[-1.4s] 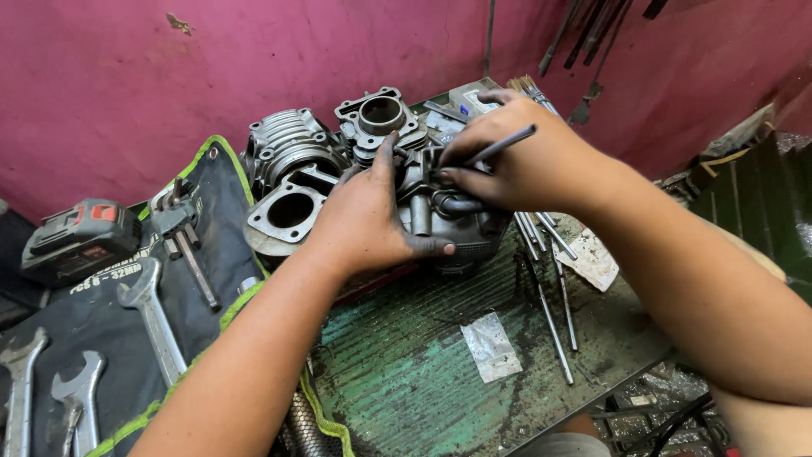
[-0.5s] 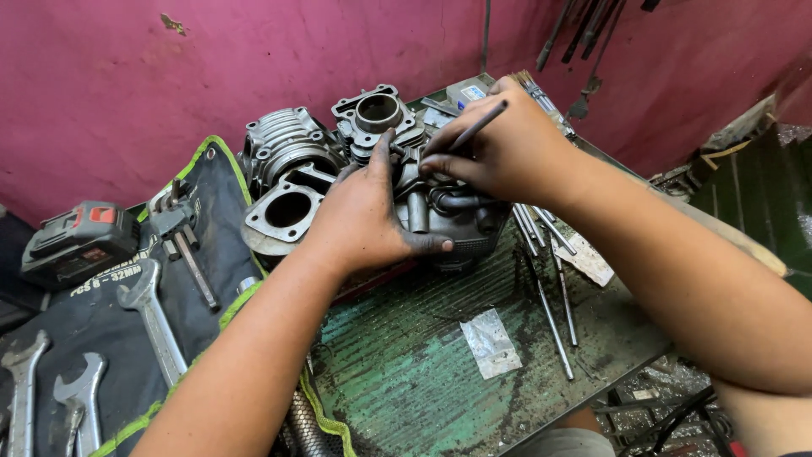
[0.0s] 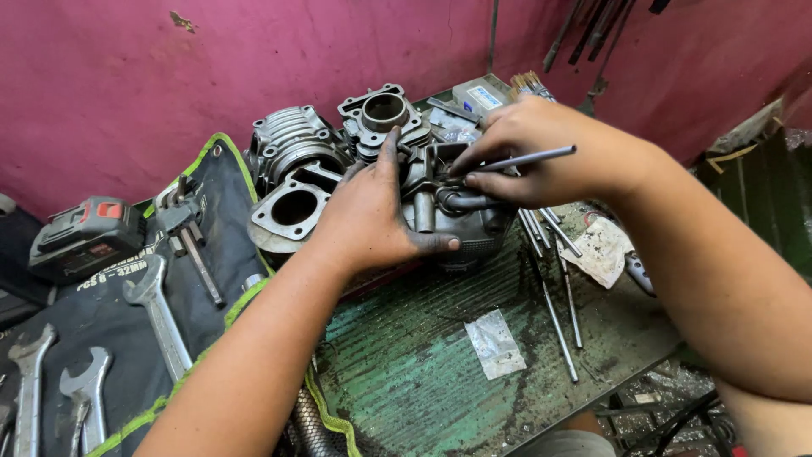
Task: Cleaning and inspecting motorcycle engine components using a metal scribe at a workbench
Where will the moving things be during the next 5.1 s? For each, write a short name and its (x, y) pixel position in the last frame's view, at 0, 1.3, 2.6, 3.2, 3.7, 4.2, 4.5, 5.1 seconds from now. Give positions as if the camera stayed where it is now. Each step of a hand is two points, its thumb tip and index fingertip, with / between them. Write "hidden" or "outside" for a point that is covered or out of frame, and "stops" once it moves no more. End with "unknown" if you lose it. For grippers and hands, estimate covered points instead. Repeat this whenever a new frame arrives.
thin silver-handled brush: (507, 164) (515, 138) (512, 134) (507, 136) (509, 140) (495, 136) (498, 147) (501, 144)
left hand: (459, 248)/(396, 119) (467, 240)/(402, 111) (466, 240)/(396, 113) (466, 239)/(396, 112) (468, 240)/(395, 113) (469, 234)/(394, 111) stops
right hand: (471, 183)/(452, 179) (453, 150)/(449, 144) (450, 141)/(457, 151) (447, 141)/(462, 157) (451, 161)/(479, 178) (444, 156)/(463, 157) (453, 171)/(457, 159) (457, 175)/(479, 166)

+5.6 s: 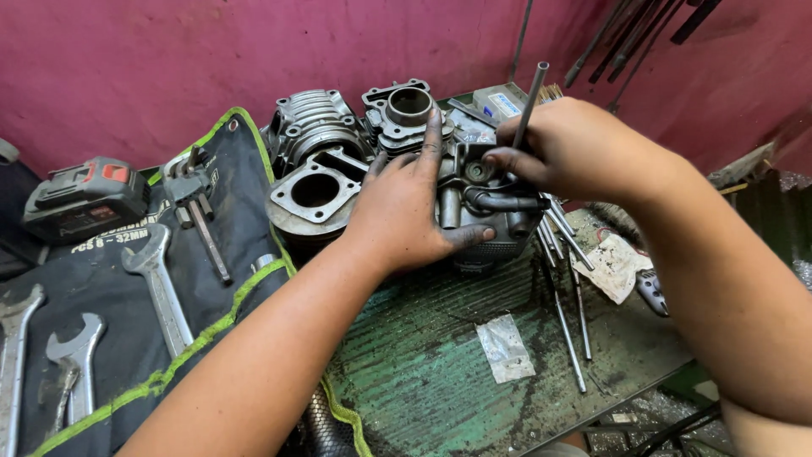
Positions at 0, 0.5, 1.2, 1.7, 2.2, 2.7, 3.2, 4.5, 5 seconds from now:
grey metal cylinder head: (480, 203) (479, 202) (475, 191) (469, 193) (467, 192) (465, 193) (464, 192) (469, 189) (499, 192)
thin silver-handled brush: (524, 124) (576, 95) (584, 177) (549, 185) (551, 188) (555, 191) (561, 190) (558, 178) (637, 147)
left hand: (493, 235)/(434, 108) (476, 275)/(465, 125) (458, 213)/(497, 144) (461, 211)/(505, 163) (455, 212)/(503, 161) (455, 214)/(503, 162) (456, 209)/(500, 162) (503, 240)/(426, 99) (498, 254)/(457, 146)
right hand: (491, 160)/(514, 165) (521, 104)/(537, 115) (526, 204)/(530, 185) (507, 208)/(521, 204) (507, 207)/(529, 207) (517, 212)/(535, 216) (506, 213)/(510, 202) (513, 205)/(518, 204) (547, 179)/(540, 171)

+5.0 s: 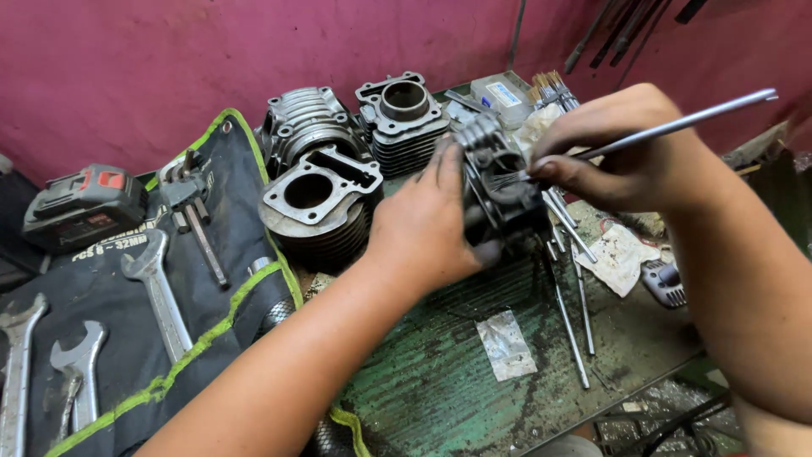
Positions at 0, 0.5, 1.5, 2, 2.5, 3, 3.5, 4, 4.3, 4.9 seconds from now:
grey metal cylinder head: (496, 188) (495, 190) (492, 190) (487, 196) stops
thin silver-handled brush: (634, 138) (608, 145) (652, 139) (613, 134) (619, 114) (584, 219) (548, 271) (558, 327) (535, 321) (524, 290)
left hand: (497, 251)/(451, 141) (496, 249)/(441, 139) (472, 237)/(446, 145) (454, 227)/(441, 144) (453, 216)/(447, 151) (432, 213)/(438, 150) (433, 214)/(436, 148) (436, 210)/(451, 146) (429, 209)/(443, 143) (438, 205)/(451, 144)
right hand: (541, 174)/(535, 165) (534, 182)/(539, 171) (570, 176)/(556, 168) (547, 170)/(533, 159) (542, 148)/(538, 142) (516, 213)/(500, 195) (503, 240)/(490, 223) (508, 290)/(502, 277) (499, 284)/(477, 267) (500, 264)/(464, 240)

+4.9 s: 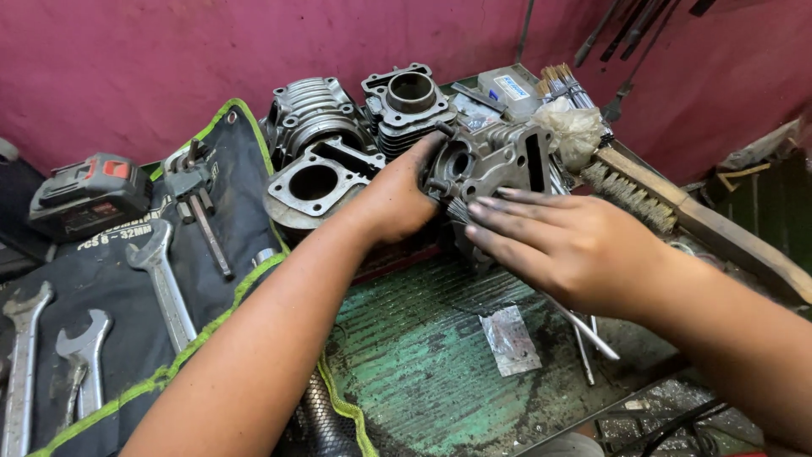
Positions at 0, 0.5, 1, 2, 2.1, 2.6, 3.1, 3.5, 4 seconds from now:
thin silver-handled brush: (533, 284) (543, 311) (557, 300) (564, 286) (589, 269) (548, 271) (535, 334) (524, 330) (503, 303)
left hand: (444, 198)/(459, 135) (436, 201)/(451, 132) (440, 210)/(444, 132) (488, 236)/(484, 134) (483, 241)/(484, 135) (484, 162)/(488, 126) (470, 139)/(492, 119) (467, 142)/(487, 121) (469, 146)/(486, 121)
right hand: (509, 257)/(472, 233) (506, 278)/(480, 256) (511, 267)/(487, 245) (528, 261)/(502, 241) (541, 247)/(515, 221) (519, 229)/(495, 208) (488, 295)/(474, 277) (486, 291)/(463, 272) (473, 261)/(449, 240)

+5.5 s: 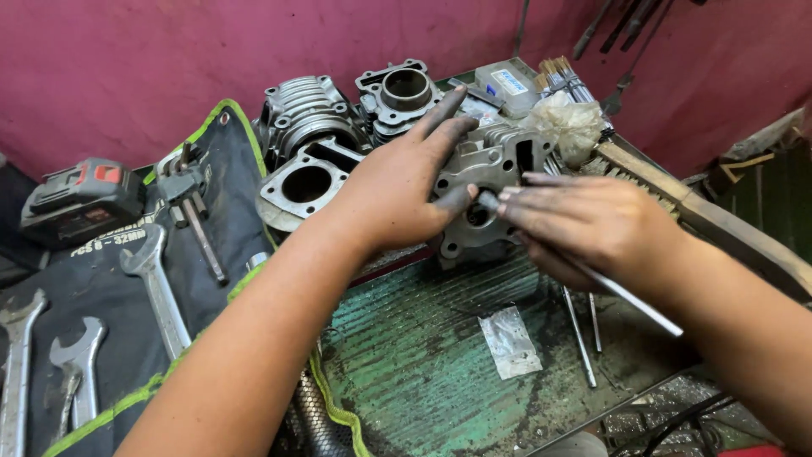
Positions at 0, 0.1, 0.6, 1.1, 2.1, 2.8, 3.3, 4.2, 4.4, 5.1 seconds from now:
thin silver-handled brush: (580, 265) (587, 238) (602, 217) (610, 223) (558, 122) (560, 134) (575, 138) (576, 156) (590, 149) (582, 144)
left hand: (474, 195)/(474, 115) (472, 204)/(475, 117) (466, 211)/(471, 121) (467, 210)/(470, 124) (463, 202)/(424, 146) (467, 208)/(434, 111) (465, 207)/(440, 113) (466, 207)/(437, 112) (464, 207)/(445, 124) (463, 205)/(438, 111)
right hand: (525, 245)/(500, 216) (535, 209)/(519, 176) (572, 185)/(555, 155) (584, 197)/(559, 172) (502, 143)/(477, 130) (503, 151)/(482, 136) (519, 156)/(498, 143) (519, 176)/(488, 159) (517, 162)/(490, 140) (510, 166)/(486, 149)

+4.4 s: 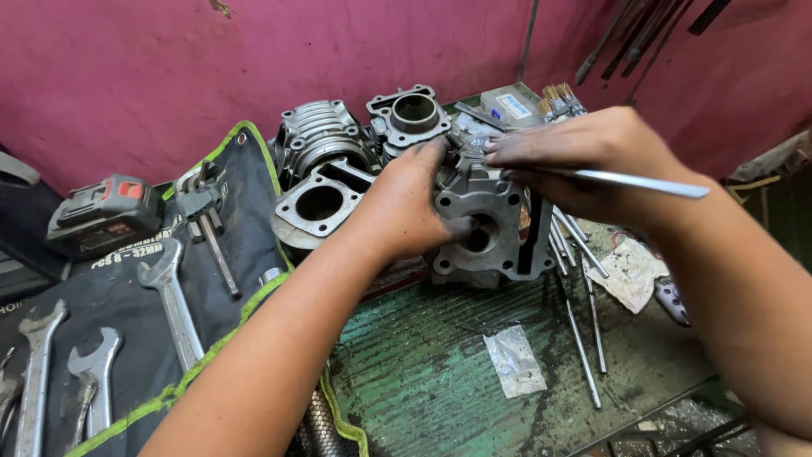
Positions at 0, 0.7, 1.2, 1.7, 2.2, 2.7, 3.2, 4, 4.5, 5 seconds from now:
grey metal cylinder head: (490, 216) (489, 214) (489, 214) (489, 215) (490, 214) (493, 214) (493, 214) (489, 181) (483, 188) (483, 188)
thin silver-handled brush: (591, 174) (584, 168) (584, 178) (583, 171) (599, 161) (629, 112) (659, 77) (639, 128) (592, 165) (583, 176)
left hand: (471, 226)/(453, 147) (470, 224)/(446, 135) (470, 228)/(449, 142) (471, 228)/(448, 139) (471, 227)/(451, 146) (477, 230)/(452, 168) (475, 228)/(451, 165) (456, 212)/(462, 129) stops
right hand: (522, 185)/(496, 164) (515, 188)/(493, 171) (520, 188)/(499, 175) (520, 184)/(498, 174) (521, 172)/(501, 164) (553, 158)/(536, 150) (560, 127)/(552, 117) (547, 149)/(535, 132) (541, 175)/(511, 163) (531, 186)/(509, 174)

